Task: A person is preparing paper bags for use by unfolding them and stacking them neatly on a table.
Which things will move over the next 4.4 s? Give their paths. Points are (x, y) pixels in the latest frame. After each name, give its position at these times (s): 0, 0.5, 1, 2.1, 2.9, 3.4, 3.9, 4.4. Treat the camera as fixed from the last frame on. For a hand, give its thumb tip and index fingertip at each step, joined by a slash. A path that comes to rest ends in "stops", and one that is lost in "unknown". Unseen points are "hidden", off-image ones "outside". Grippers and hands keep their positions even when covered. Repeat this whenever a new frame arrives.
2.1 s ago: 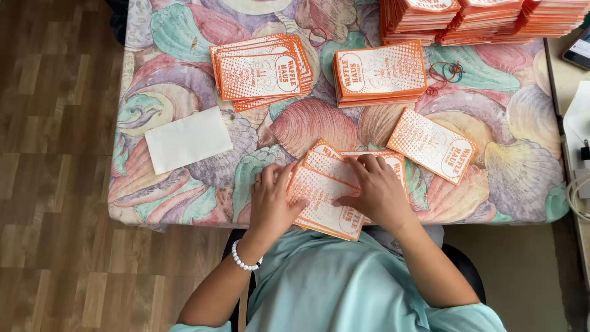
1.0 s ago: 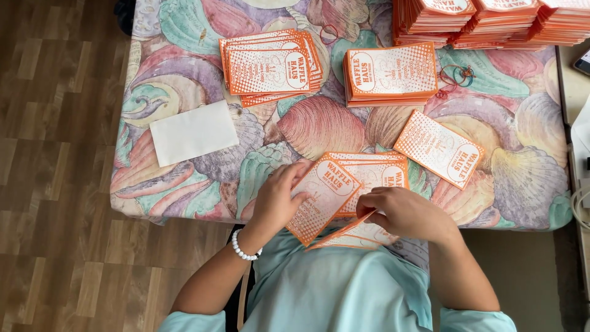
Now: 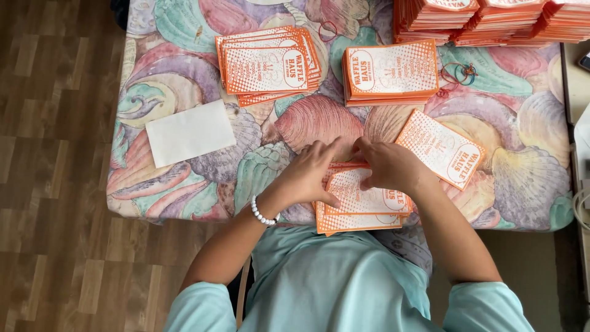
stack of orange and white paper bags: (361, 196) (346, 159) (352, 151) (354, 178) (351, 182) stops
orange and white paper bag: (441, 148) (441, 148) (441, 148) (441, 148) (442, 146) (383, 181) (356, 172) (354, 175)
small bunch of nested Waffle Haus paper bags: hidden hidden hidden hidden hidden hidden (263, 63) (267, 76)
left hand: (338, 211)/(340, 140) (324, 165)/(320, 138) (318, 164)/(309, 129) (346, 214)/(363, 141) (357, 156)/(357, 124) (361, 150)/(363, 148) (306, 150)/(315, 117) (253, 85)/(258, 84)
right hand: (361, 191)/(362, 157) (362, 159)/(365, 146) (384, 153)/(424, 104) (427, 152)/(462, 125) (475, 143)/(478, 139) (446, 155)/(425, 139) (389, 157)/(379, 156) (404, 157)/(383, 147)

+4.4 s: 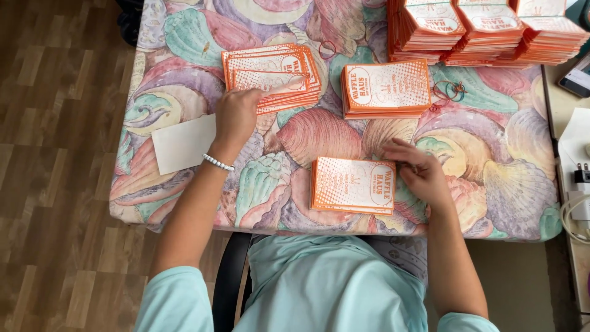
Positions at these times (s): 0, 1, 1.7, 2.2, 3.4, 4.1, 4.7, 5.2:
small bunch of nested Waffle Haus paper bags: (273, 89) (355, 160) (509, 150) (383, 178) (425, 201) (357, 199) hidden hidden
small bunch of nested Waffle Haus paper bags: hidden hidden hidden hidden (267, 77) (279, 83) (354, 180) (372, 175)
left hand: (259, 98)/(263, 96) (311, 144)/(311, 144) (314, 169)/(323, 166) (334, 166)/(334, 162) (311, 180)/(329, 186) (262, 100)/(268, 91) (322, 165)/(318, 146) (314, 163)/(311, 160)
right hand: (403, 168)/(383, 158) (380, 147)/(390, 153) (533, 159)/(557, 149) (412, 174)/(418, 163) (467, 186)/(465, 183) (414, 179)/(403, 161) (392, 160)/(400, 153) (420, 163)/(422, 158)

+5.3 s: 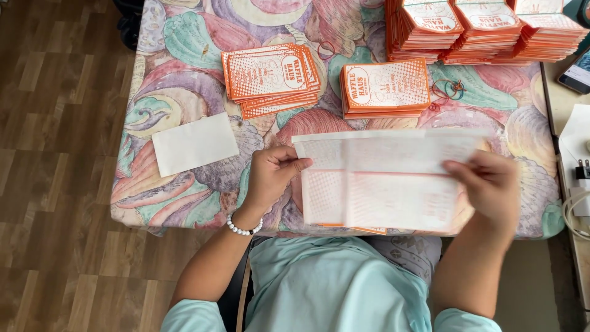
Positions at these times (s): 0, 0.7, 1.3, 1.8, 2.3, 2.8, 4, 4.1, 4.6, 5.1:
small bunch of nested Waffle Haus paper bags: (383, 177) (416, 184) (511, 197) (359, 201) (357, 199) (357, 199) hidden hidden hidden hidden
small bunch of nested Waffle Haus paper bags: hidden hidden (266, 72) (266, 72) (275, 79) (330, 156) (524, 147) (489, 145) (397, 169) (357, 171)
left hand: (311, 162)/(308, 159) (338, 179)/(341, 156) (311, 182)/(319, 181) (258, 107)/(263, 95) (260, 101)/(258, 90) (296, 153)/(294, 136) (306, 183)/(322, 180) (304, 182)/(326, 175) (327, 144)/(336, 137) (278, 127)/(275, 124)
right hand: (450, 165)/(460, 173) (455, 174)/(463, 151) (551, 187)/(569, 186) (403, 189)/(372, 185) (414, 175)/(407, 157) (370, 148)/(376, 144) (553, 167)/(551, 154) (519, 166)/(519, 163) (428, 176)/(427, 171) (421, 183)/(414, 175)

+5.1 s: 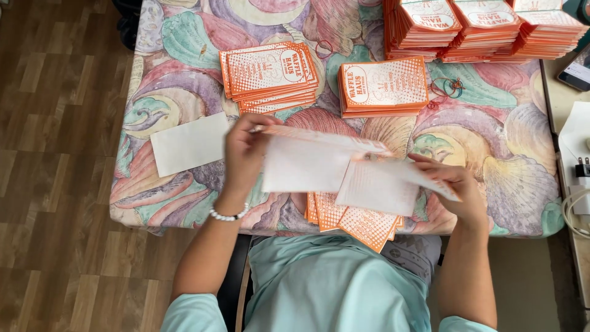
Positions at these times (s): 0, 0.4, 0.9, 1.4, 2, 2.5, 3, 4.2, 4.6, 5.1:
stack of orange and white paper bags: (353, 214) (353, 214) (367, 198) (363, 202) (358, 150) (368, 157) (368, 159) (361, 154) (366, 150) (360, 148)
small bunch of nested Waffle Haus paper bags: (355, 171) (370, 195) (381, 204) hidden hidden hidden hidden hidden hidden hidden
left hand: (276, 127)/(273, 124) (315, 171)/(317, 172) (343, 202)/(342, 185) (348, 210)/(313, 155) (328, 159)/(321, 136) (328, 168)/(329, 140) (328, 170)/(329, 144) (340, 153)/(332, 135) (338, 152)/(344, 144) (318, 144)/(303, 122)
right hand: (420, 183)/(413, 174) (403, 184)/(394, 179) (428, 174)/(427, 146) (367, 207)/(364, 168) (380, 161)/(397, 107) (398, 164)/(428, 128) (419, 149)/(421, 146) (374, 167)/(400, 131) (379, 163)/(394, 134) (378, 168)/(385, 147)

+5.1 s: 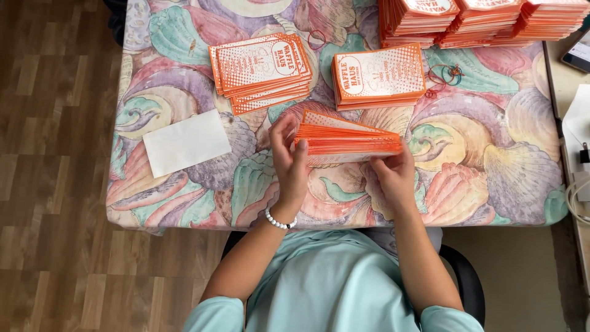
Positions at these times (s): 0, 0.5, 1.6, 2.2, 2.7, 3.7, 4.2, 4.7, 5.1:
stack of orange and white paper bags: (348, 143) (348, 146) (348, 147) (358, 152) (355, 154) (352, 155) (354, 156) (355, 156) (356, 160)
left hand: (307, 140)/(292, 117) (309, 135)/(312, 132) (302, 145)/(317, 142) (334, 197)/(360, 121) (329, 184)/(355, 115) (327, 185)/(354, 120) (324, 184)/(354, 120) (324, 184)/(359, 122) (326, 189)/(356, 125)
right hand: (372, 161)/(379, 140) (371, 158)/(379, 139) (364, 145)/(355, 123) (369, 131)/(361, 127) (373, 188)/(353, 127) (376, 184)/(355, 134) (384, 189)/(358, 126) (382, 189)/(359, 129) (379, 191)/(357, 133)

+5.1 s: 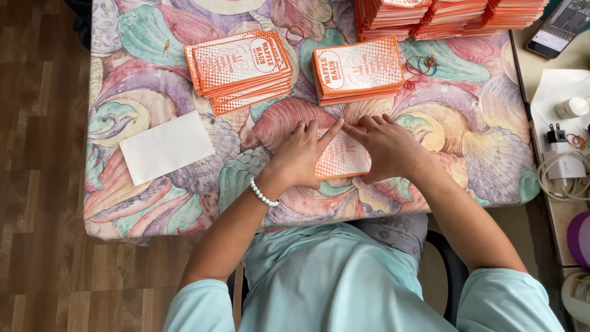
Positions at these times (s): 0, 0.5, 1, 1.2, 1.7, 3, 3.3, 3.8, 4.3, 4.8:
left hand: (314, 184)/(339, 119) (326, 153)/(273, 115) (346, 184)/(307, 113) (329, 190)/(327, 110) (318, 179)/(338, 117) (334, 191)/(340, 120) (349, 155)/(335, 125) (345, 157)/(324, 127) (336, 158)/(321, 128) (335, 160)/(322, 128)
right hand: (366, 183)/(341, 127) (394, 134)/(397, 112) (378, 151)/(398, 108) (371, 191)/(354, 117) (377, 179)/(347, 123) (339, 156)/(331, 131) (339, 158)/(331, 131) (338, 155)/(331, 128) (354, 149)/(352, 125) (354, 140)/(359, 126)

